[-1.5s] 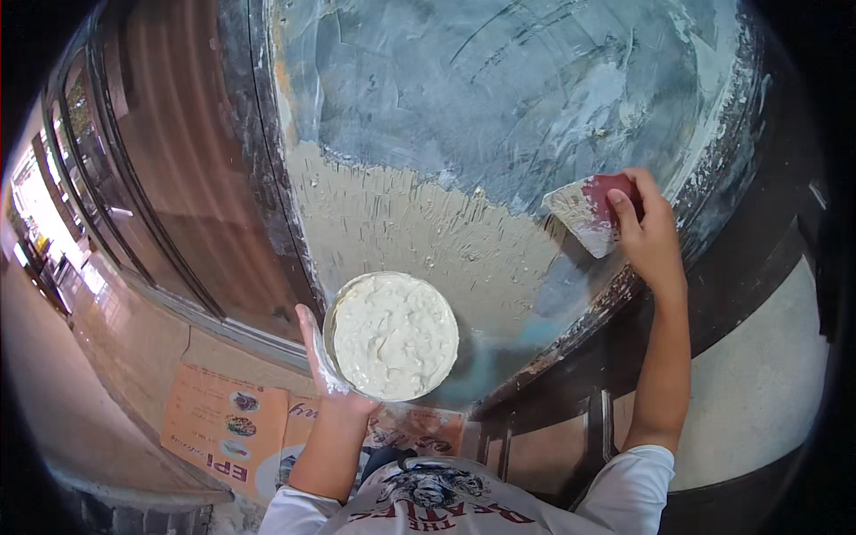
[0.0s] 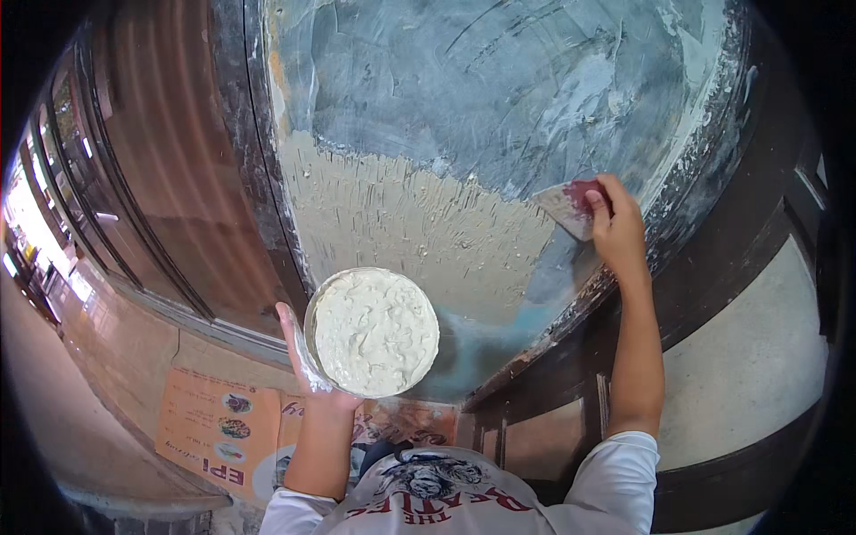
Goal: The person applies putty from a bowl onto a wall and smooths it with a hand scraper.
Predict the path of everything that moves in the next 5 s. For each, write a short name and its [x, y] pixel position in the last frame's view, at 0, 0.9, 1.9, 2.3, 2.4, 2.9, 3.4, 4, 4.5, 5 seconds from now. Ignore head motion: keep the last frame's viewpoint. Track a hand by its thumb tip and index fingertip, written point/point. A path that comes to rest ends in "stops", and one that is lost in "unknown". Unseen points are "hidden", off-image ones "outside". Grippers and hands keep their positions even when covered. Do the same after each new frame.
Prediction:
round bowl of white putty: [372, 332] hidden hidden hidden [360, 348] [356, 345] [365, 340] [325, 350] [301, 367] [298, 370]
red hand scraper: [571, 207] [587, 202] [577, 227] [583, 215] [573, 219] [542, 171] [565, 117] [455, 282] [385, 363] [376, 369]
right hand: [592, 190]/[596, 179] [607, 184]/[610, 175] [597, 209]/[601, 197] [603, 200]/[607, 189] [596, 201]/[600, 189] [564, 148]/[564, 137] [586, 99]/[584, 89] [488, 252]/[488, 238] [385, 335]/[379, 330] [378, 350]/[375, 337]

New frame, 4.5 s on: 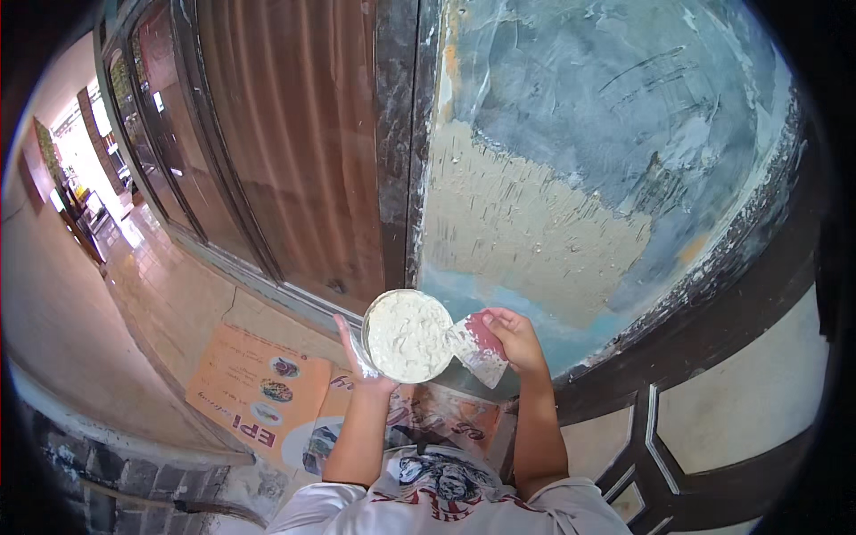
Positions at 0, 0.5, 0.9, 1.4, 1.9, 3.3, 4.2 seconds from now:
round bowl of white putty: [408, 336] [400, 339] [407, 338] [406, 337] [404, 328] [412, 325] [389, 335]
red hand scraper: [480, 344] [471, 349] [479, 350] [495, 326] [468, 312] [496, 253] [509, 124]
left hand: [333, 317]/[397, 299] [327, 324]/[385, 305] [335, 321]/[391, 302] [332, 317]/[392, 300] [328, 307]/[394, 287] [331, 312]/[399, 285] [313, 334]/[368, 301]
right hand: [486, 319]/[479, 314] [478, 331]/[475, 319] [487, 330]/[481, 322] [514, 332]/[513, 326] [478, 360]/[462, 347] [522, 250]/[519, 243] [525, 106]/[531, 101]

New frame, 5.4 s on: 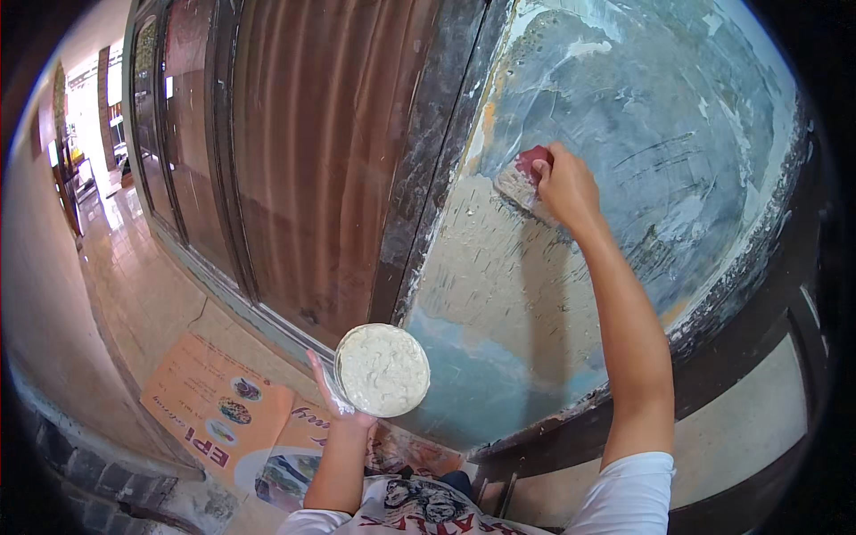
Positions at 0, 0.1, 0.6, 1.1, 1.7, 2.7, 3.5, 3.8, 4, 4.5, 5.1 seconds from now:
red hand scraper: [526, 179] [516, 189] [522, 186] [533, 184] [531, 186] [523, 197] [463, 352] [475, 327] [443, 355] [443, 389] [438, 379]
right hand: [539, 161]/[547, 158] [531, 173]/[539, 170] [535, 173]/[543, 172] [547, 168]/[556, 168] [549, 170]/[556, 166] [540, 183]/[547, 181] [457, 333]/[456, 334] [486, 319]/[488, 318] [479, 346]/[472, 338] [465, 415]/[442, 404] [447, 410]/[434, 397]

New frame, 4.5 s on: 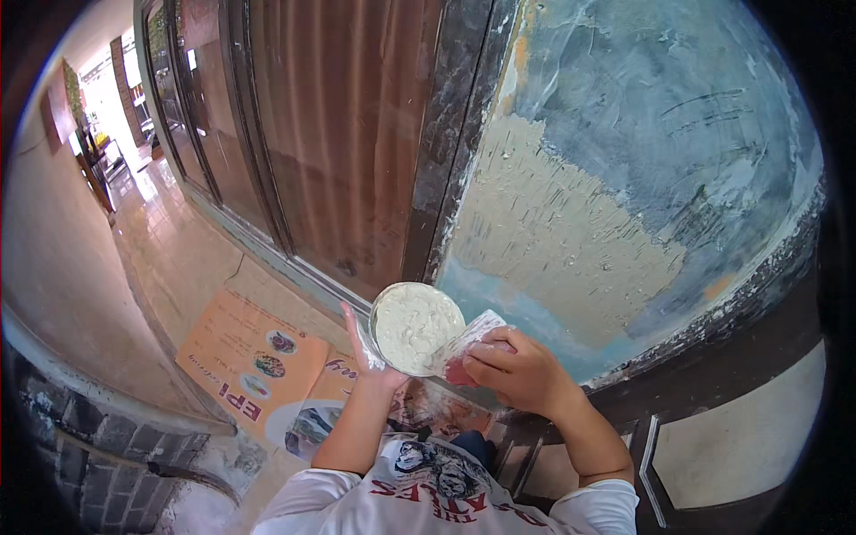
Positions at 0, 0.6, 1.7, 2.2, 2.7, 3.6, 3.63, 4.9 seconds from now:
round bowl of white putty: [417, 329] [412, 327] [421, 329] [424, 330] [427, 331] [396, 326] [395, 326] [402, 323]
red hand scraper: [469, 346] [465, 336] [473, 344] [467, 342] [491, 329] [571, 134] [572, 131] [578, 124]
right hand: [491, 376]/[467, 364] [472, 369]/[459, 355] [487, 372]/[472, 361] [478, 376]/[463, 364] [510, 348]/[510, 340] [588, 121]/[593, 119] [591, 119]/[596, 117] [596, 113]/[603, 111]

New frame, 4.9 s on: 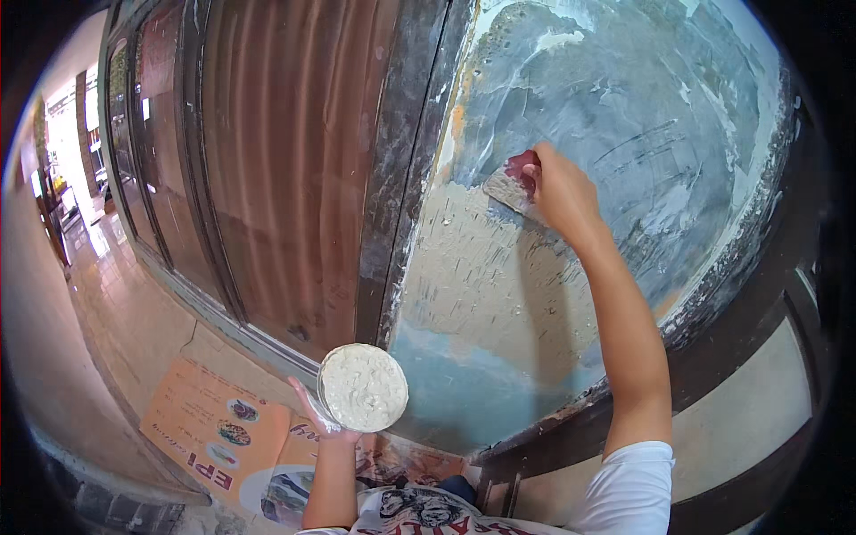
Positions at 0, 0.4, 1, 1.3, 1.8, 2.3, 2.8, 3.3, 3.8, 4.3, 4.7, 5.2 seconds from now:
round bowl of white putty: [362, 388] [360, 387] [370, 386] [365, 390] [370, 396] [374, 396] [361, 379] [357, 373] [366, 378] [369, 376] [350, 374] [341, 380]
red hand scraper: [515, 182] [514, 183] [501, 204] [511, 190] [485, 280] [460, 398] [461, 383] [461, 382] [450, 391] [459, 386] [504, 333] [518, 205]
left hand: [286, 384]/[341, 355] [285, 381]/[340, 353] [295, 376]/[353, 352] [289, 380]/[347, 355] [295, 385]/[352, 361] [301, 384]/[359, 364] [280, 364]/[343, 341] [262, 354]/[337, 329] [275, 354]/[351, 333] [273, 354]/[352, 330] [257, 357]/[329, 331] [249, 371]/[315, 338]
right hand: [531, 169]/[538, 166] [531, 172]/[539, 169] [517, 187]/[525, 185] [531, 175]/[537, 171] [503, 249]/[498, 252] [469, 376]/[462, 373] [475, 382]/[473, 375] [470, 426]/[459, 407] [458, 441]/[445, 419] [481, 399]/[481, 388] [526, 325]/[528, 316] [531, 191]/[536, 180]

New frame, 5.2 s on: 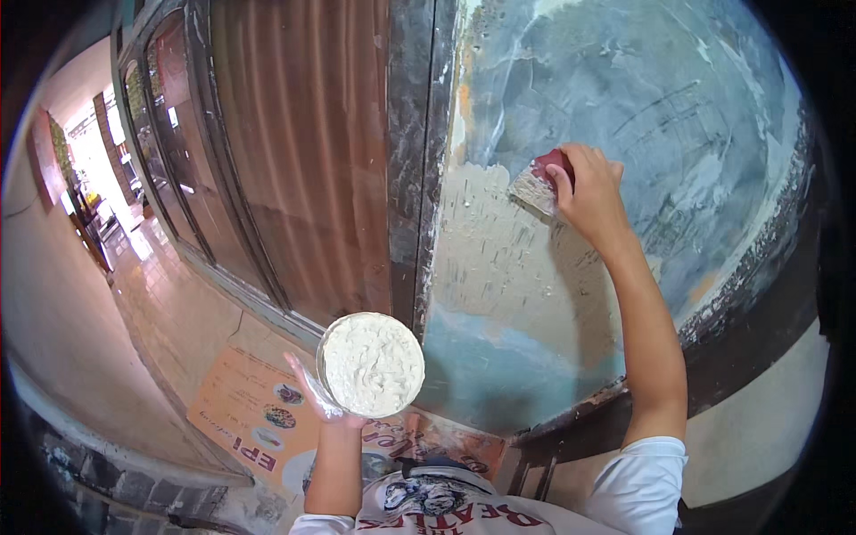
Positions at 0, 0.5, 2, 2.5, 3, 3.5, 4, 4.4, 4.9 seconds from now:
round bowl of white putty: [370, 365] [378, 354] hidden [399, 335] [404, 332] [405, 332] [406, 335] [410, 331] [414, 317]
red hand scraper: [540, 183] [533, 185] [533, 180] [530, 181] [540, 163] [542, 173] [520, 181] [499, 249] [514, 245]
right hand: [553, 167]/[558, 155] [545, 170]/[547, 157] [548, 166]/[550, 154] [542, 170]/[544, 156] [554, 153]/[558, 137] [554, 160]/[558, 146] [537, 167]/[541, 154] [508, 219]/[506, 212] [531, 240]/[533, 233]

